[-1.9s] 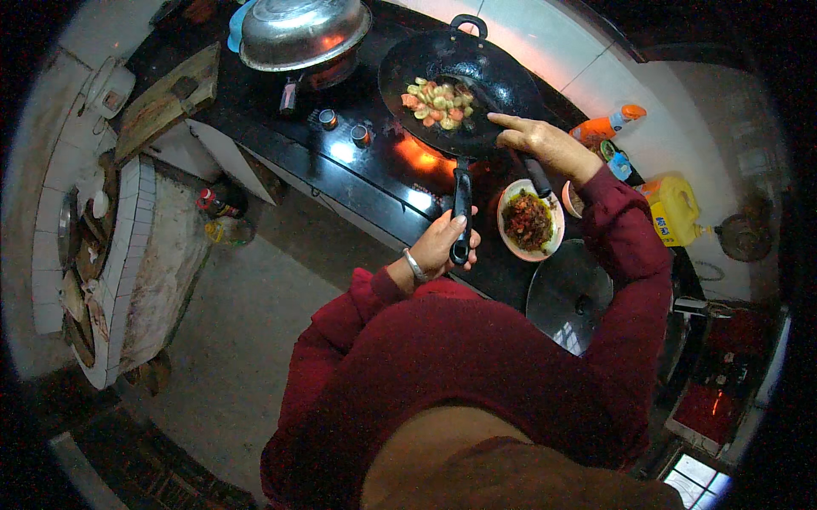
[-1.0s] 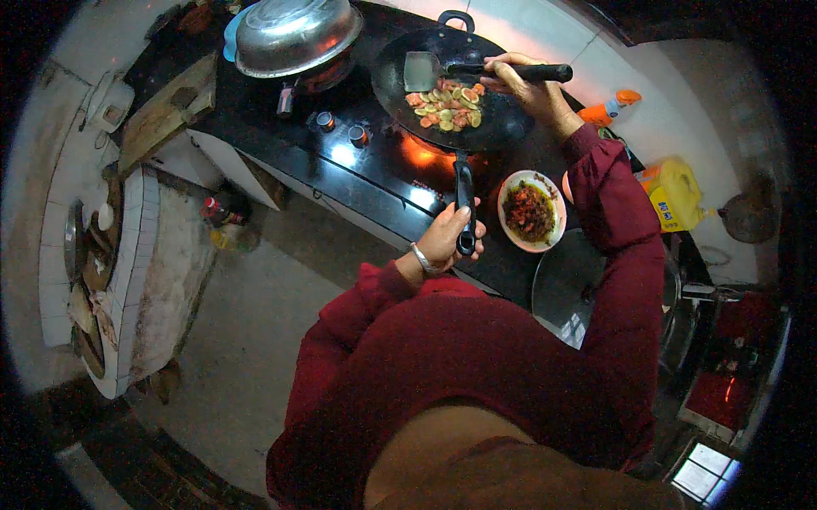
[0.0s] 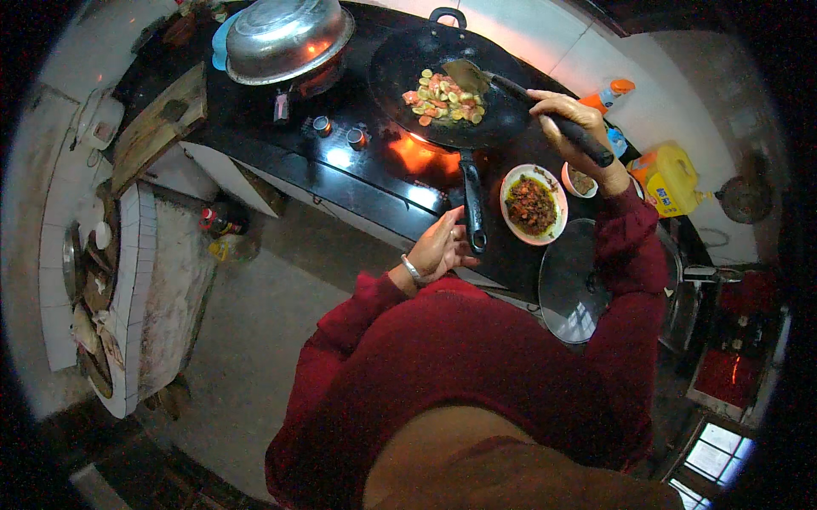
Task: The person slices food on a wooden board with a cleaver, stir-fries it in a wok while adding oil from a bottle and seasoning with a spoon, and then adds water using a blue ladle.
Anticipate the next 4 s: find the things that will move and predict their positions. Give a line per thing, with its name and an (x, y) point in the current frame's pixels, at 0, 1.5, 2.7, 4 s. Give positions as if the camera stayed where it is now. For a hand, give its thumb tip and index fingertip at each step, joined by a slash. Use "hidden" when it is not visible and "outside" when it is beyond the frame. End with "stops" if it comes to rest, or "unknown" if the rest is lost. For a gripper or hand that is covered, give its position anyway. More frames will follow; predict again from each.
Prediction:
metal spatula with black handle: (523, 97) (471, 169) stops
blue plastic water ladle: hidden hidden (631, 473) (612, 461)
left hand: (451, 212)/(471, 209) (455, 283)/(469, 289) (623, 399)/(617, 399) (622, 411)/(615, 404)
right hand: (546, 120)/(540, 110) (506, 275)/(506, 253) (624, 434)/(624, 427) (615, 443)/(616, 439)

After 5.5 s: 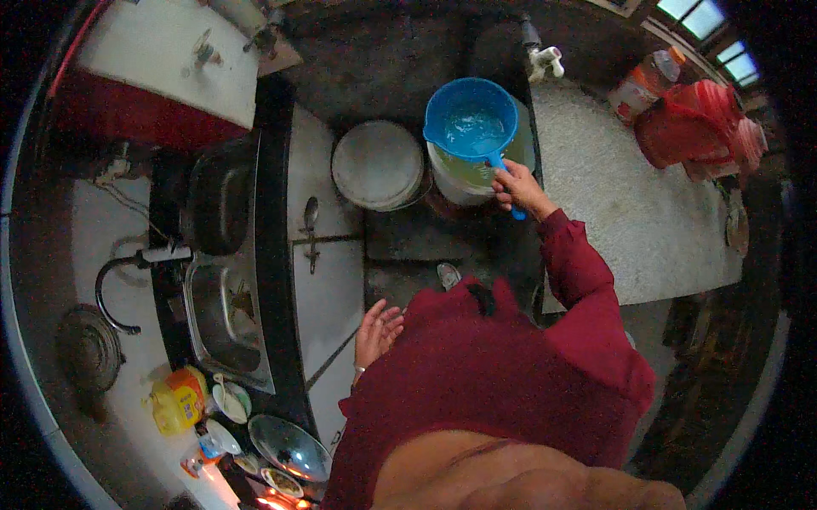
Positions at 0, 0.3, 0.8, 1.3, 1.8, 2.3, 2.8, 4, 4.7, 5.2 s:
blue plastic water ladle: (474, 125) (423, 140) (333, 319) outside outside outside outside outside (442, 504) (425, 415)
left hand: (378, 318)/(381, 301) (387, 321)/(389, 304) (390, 360)/(383, 346) (410, 475)/(400, 467) (427, 503)/(419, 498) outside outside outside (420, 470)/(420, 457) (390, 424)/(387, 409)
right hand: (495, 171)/(492, 174) (472, 186)/(461, 181) (406, 273)/(388, 269) (353, 504)/(350, 500) outside outside outside outside (474, 485)/(467, 477) (459, 392)/(452, 384)

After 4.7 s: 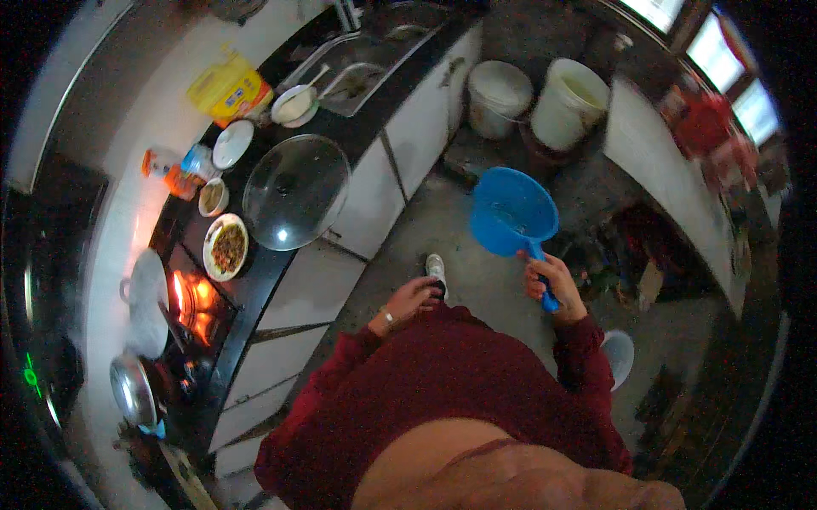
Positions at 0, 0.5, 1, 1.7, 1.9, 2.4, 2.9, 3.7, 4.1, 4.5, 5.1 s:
metal spatula with black handle: (167, 320) (167, 320) (167, 320) (167, 320) (167, 320) (167, 320) (167, 320) (138, 307) (131, 271) (132, 281) (144, 290)
blue plastic water ladle: (516, 217) (545, 86) (573, 63) (560, 80) (560, 80) hidden hidden hidden hidden hidden hidden
left hand: (429, 289)/(435, 279) (436, 207)/(440, 196) (470, 201)/(459, 195) (450, 235)/(439, 223) (431, 265)/(416, 254) (405, 334)/(391, 334) (324, 350)/(311, 353) (212, 334)/(215, 318) (204, 322)/(207, 310) stops
right hand: (535, 262)/(524, 254) (554, 126)/(548, 125) (573, 81)/(571, 80) (473, 101)/(459, 109) (413, 127)/(403, 136) (248, 268)/(240, 275) (188, 310)/(174, 330) (148, 306)/(146, 308) (106, 265)/(120, 258) (116, 260)/(124, 266) (134, 266)/(141, 275)

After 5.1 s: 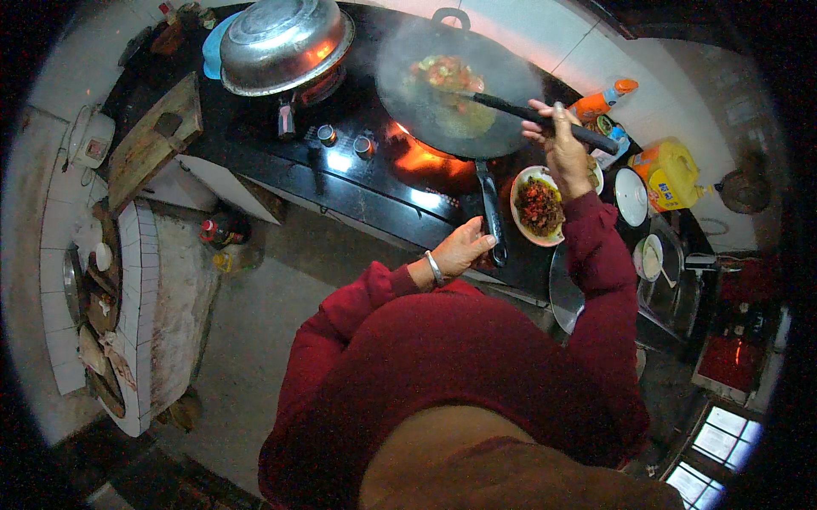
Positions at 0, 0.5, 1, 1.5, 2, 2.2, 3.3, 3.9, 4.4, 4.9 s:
metal spatula with black handle: (517, 111) (535, 118) (508, 91) (518, 82) (510, 85) (504, 95) (533, 112) (518, 132) (526, 149) (527, 142)
left hand: (496, 237)/(496, 231) (496, 237)/(496, 231) (496, 235)/(496, 228) (492, 233)/(495, 226) (494, 233)/(496, 230) (486, 235)/(492, 224) (382, 263)/(385, 251) (382, 264)/(385, 250) (393, 257)/(395, 245) (386, 260)/(389, 248)
right hand: (562, 109)/(544, 114) (566, 112)/(552, 118) (536, 107)/(527, 108) (533, 80)/(522, 79) (542, 63)/(526, 69) (533, 77)/(520, 84) (572, 107)/(553, 105) (561, 130)/(544, 135) (565, 155)/(549, 159) (568, 160)/(553, 158)

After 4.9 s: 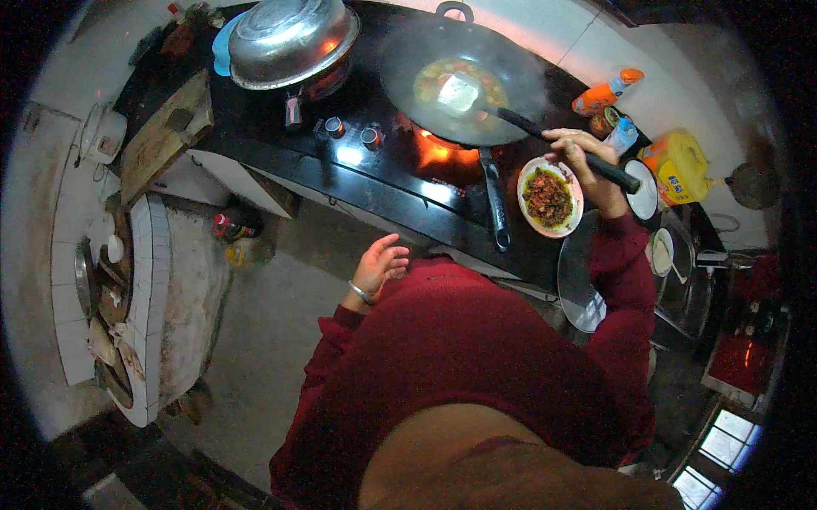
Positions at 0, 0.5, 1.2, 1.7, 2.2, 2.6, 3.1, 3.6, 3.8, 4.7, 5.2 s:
metal spatula with black handle: (530, 127) (557, 121) (515, 150) (497, 162) stops
left hand: (392, 249)/(396, 237) (390, 248)/(394, 236) (393, 266)/(399, 254) (413, 291)/(417, 277) (502, 336)/(510, 319) (537, 354)/(546, 344) (523, 350)/(531, 341) (511, 348)/(519, 342) (505, 346)/(512, 340) (512, 347)/(520, 341) (516, 344)/(524, 337)
right hand: (571, 145)/(556, 144) (583, 147)/(580, 141) (523, 185)/(516, 175) (531, 229)/(519, 202) (518, 343)/(521, 327) (513, 364)/(510, 354) (509, 364)/(507, 353) (500, 368)/(496, 356) (497, 367)/(492, 355) (505, 369)/(500, 355) (506, 363)/(501, 350)

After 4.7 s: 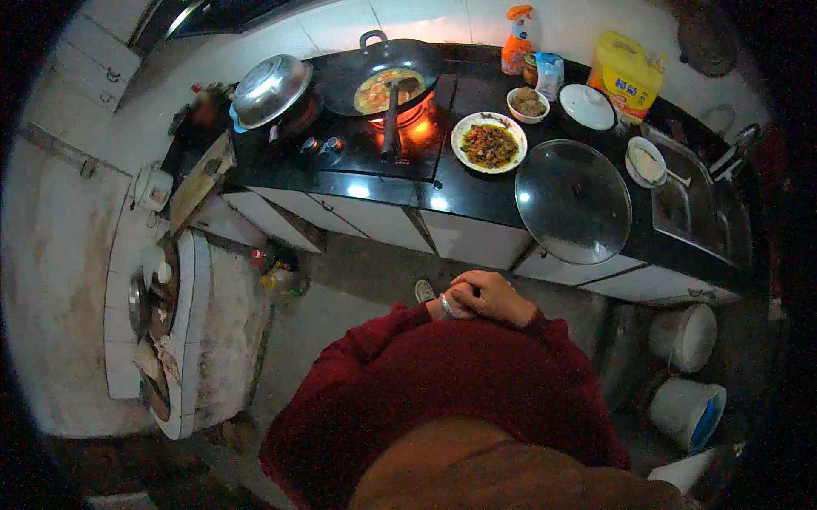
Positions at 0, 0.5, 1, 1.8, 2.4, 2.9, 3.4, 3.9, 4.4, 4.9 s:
left hand: (488, 292)/(499, 287) (491, 287)/(502, 283) (493, 290)/(505, 286) (485, 292)/(496, 289) (487, 290)/(499, 288) (486, 291)/(497, 290) (486, 290)/(497, 289) (479, 291)/(490, 292) (498, 287)/(506, 296) (526, 290)/(534, 313)
right hand: (458, 294)/(457, 287) (460, 290)/(459, 283) (459, 293)/(458, 287) (459, 291)/(457, 288) (456, 296)/(455, 287) (455, 292)/(452, 289) (454, 288)/(449, 291) (460, 289)/(454, 291) (494, 292)/(496, 296) (530, 314)/(531, 313)

